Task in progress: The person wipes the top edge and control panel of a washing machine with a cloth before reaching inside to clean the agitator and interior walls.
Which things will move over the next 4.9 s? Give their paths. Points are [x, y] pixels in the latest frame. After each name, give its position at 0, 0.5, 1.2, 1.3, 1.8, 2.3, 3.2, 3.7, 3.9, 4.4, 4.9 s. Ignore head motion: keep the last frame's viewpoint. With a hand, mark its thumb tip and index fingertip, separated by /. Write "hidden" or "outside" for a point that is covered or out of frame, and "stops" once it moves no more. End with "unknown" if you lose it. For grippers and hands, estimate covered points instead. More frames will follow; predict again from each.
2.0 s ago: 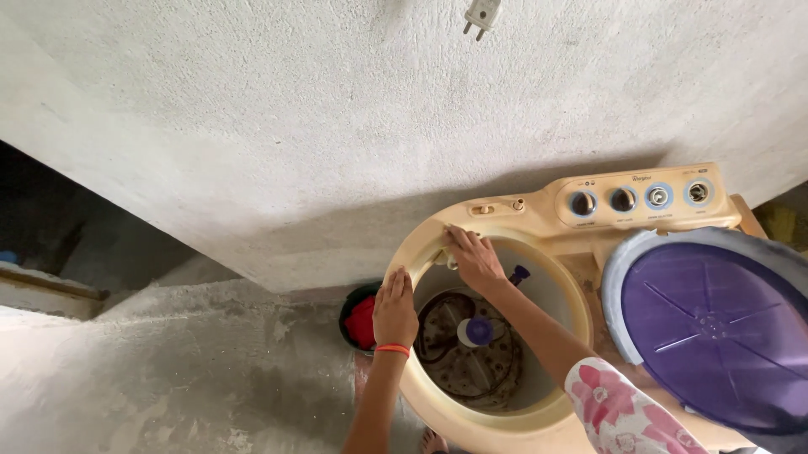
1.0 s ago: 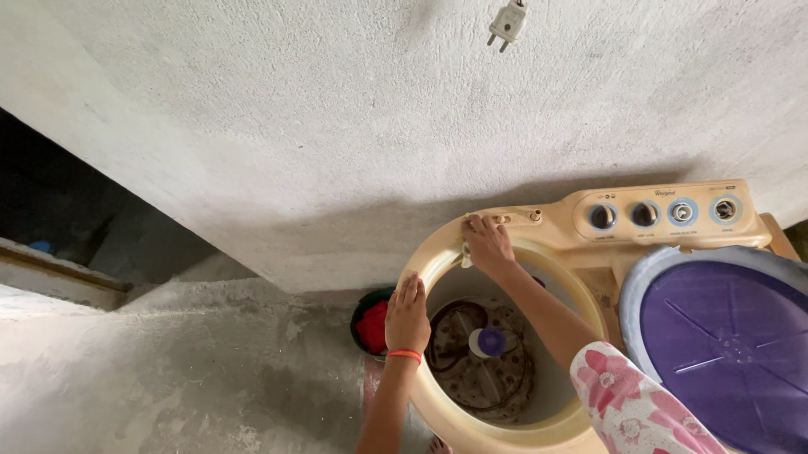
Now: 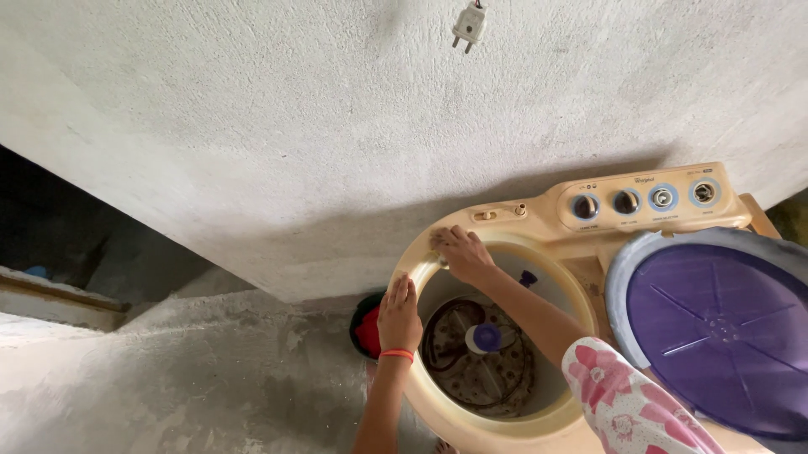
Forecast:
pale yellowish-white cloth: [441, 251] [473, 240] [513, 246] [515, 248] [518, 246] [544, 281] [548, 291] [545, 293] [551, 303] [517, 273] [547, 299]
right hand: [444, 260]/[433, 244] [481, 249]/[471, 225] [524, 248]/[519, 226] [531, 247]/[524, 224] [531, 244]/[532, 223] [551, 285]/[563, 259] [562, 305]/[566, 274] [562, 304]/[558, 277] [566, 311]/[564, 286] [537, 276]/[523, 257] [562, 299]/[560, 295]

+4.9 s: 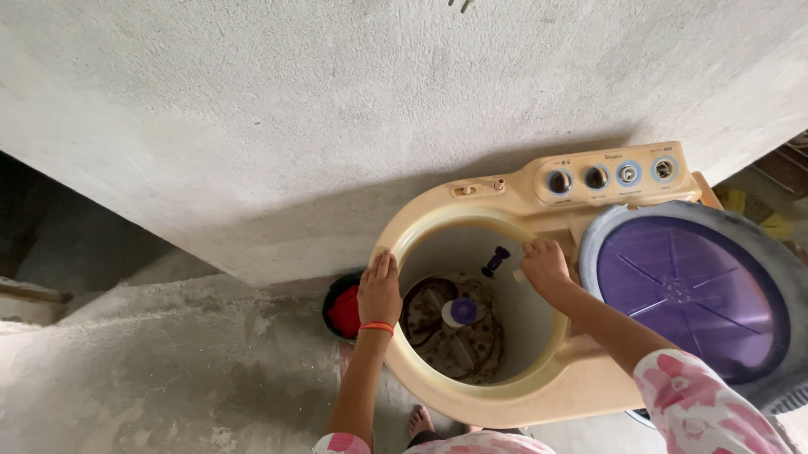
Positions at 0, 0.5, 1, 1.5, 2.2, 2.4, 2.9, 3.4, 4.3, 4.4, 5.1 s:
pale yellowish-white cloth: [521, 271] [532, 291] [531, 283] [528, 275] [542, 313] [540, 314] [538, 313] [526, 360] [518, 371] [504, 376] [509, 379]
right hand: [536, 270]/[533, 266] [545, 288]/[545, 288] [544, 289]/[545, 289] [543, 281]/[543, 278] [552, 315]/[552, 305] [550, 316]/[551, 309] [550, 314]/[549, 310] [526, 349]/[517, 346] [517, 387]/[503, 364] [504, 389]/[486, 363] [508, 391]/[493, 374]

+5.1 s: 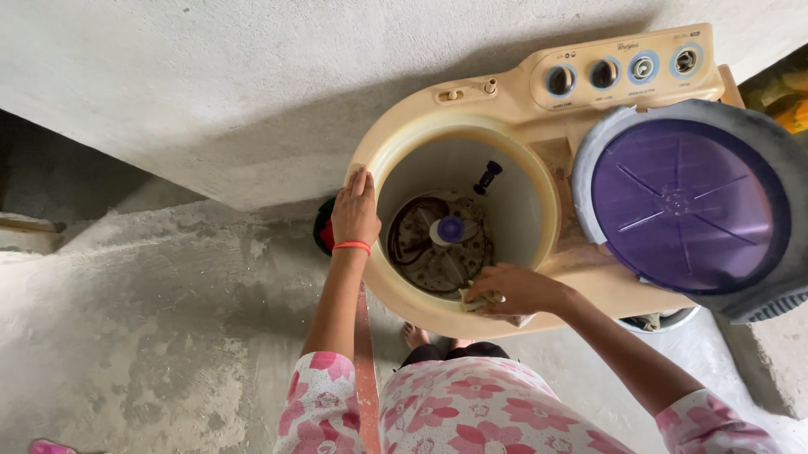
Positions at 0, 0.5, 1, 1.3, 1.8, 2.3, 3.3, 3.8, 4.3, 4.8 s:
pale yellowish-white cloth: [485, 304] [449, 301] [436, 295] [437, 294] [434, 290] [401, 265] [399, 264] [392, 256] [392, 257] [383, 236]
right hand: [482, 315]/[469, 299] [452, 310]/[436, 308] [448, 303]/[424, 305] [448, 303]/[426, 305] [445, 299]/[424, 304] [416, 274]/[391, 275] [415, 274]/[390, 274] [407, 266]/[383, 266] [411, 271]/[384, 267] [397, 251]/[375, 246]

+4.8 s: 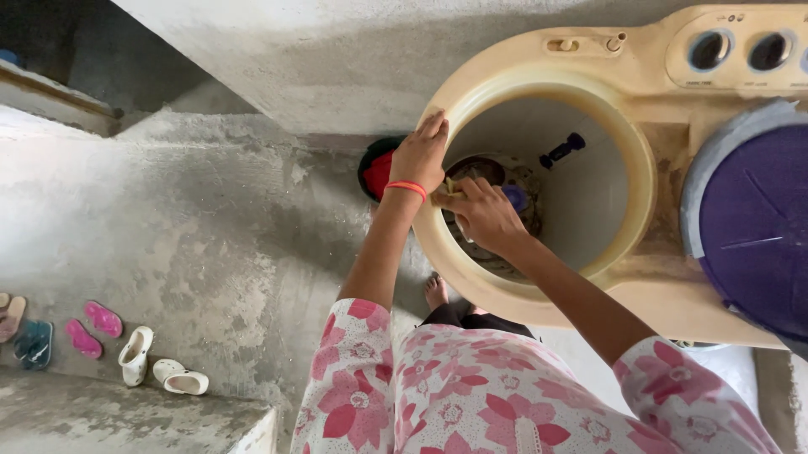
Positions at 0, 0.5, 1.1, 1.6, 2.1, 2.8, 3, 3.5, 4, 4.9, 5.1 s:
pale yellowish-white cloth: [447, 194] [448, 204] [448, 209] [449, 175] [448, 158] [453, 156] [456, 150] [453, 180] [468, 150] [493, 106] [495, 103]
right hand: [458, 214]/[436, 203] [459, 227]/[435, 212] [455, 231]/[437, 216] [454, 199]/[437, 183] [459, 184]/[442, 166] [465, 181]/[446, 159] [466, 171]/[450, 154] [465, 204]/[445, 185] [477, 174]/[461, 155] [504, 129]/[490, 103] [505, 127]/[496, 93]

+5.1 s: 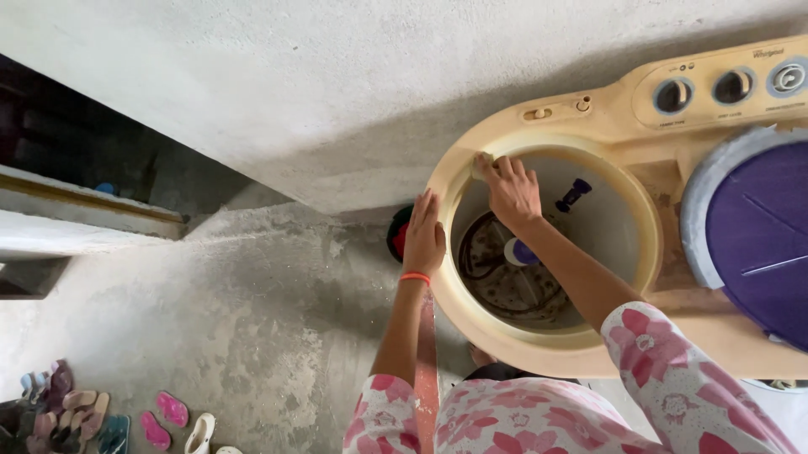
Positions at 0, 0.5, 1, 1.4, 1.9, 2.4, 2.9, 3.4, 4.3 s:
pale yellowish-white cloth: [482, 164] [471, 158] [458, 177] [468, 174] [495, 147] [530, 139] [520, 144] [574, 142] [547, 142]
left hand: [435, 224]/[435, 194] [434, 220]/[415, 194] [434, 222]/[419, 201] [440, 209]/[418, 202] [437, 192]/[421, 186] [436, 193]/[425, 173] stops
right hand: [497, 182]/[481, 155] [482, 176]/[464, 151] [472, 193]/[444, 175] [481, 190]/[458, 164] [502, 169]/[489, 137] [529, 160]/[527, 127] [522, 163]/[512, 132] [548, 153]/[547, 122] [550, 161]/[541, 131]

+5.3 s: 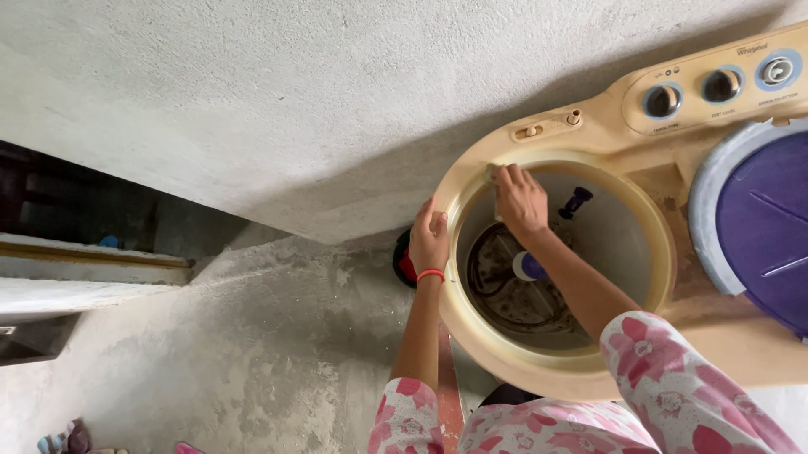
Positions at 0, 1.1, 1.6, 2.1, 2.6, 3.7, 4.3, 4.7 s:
pale yellowish-white cloth: [496, 177] [469, 269] [507, 318] [462, 255] [461, 286] [468, 241] [500, 206] [517, 197]
right hand: [500, 181]/[502, 173] [463, 253]/[462, 242] [483, 308]/[479, 297] [455, 233]/[456, 224] [448, 269]/[450, 263] [464, 225]/[465, 217] [512, 191]/[510, 181] [529, 183]/[531, 165]

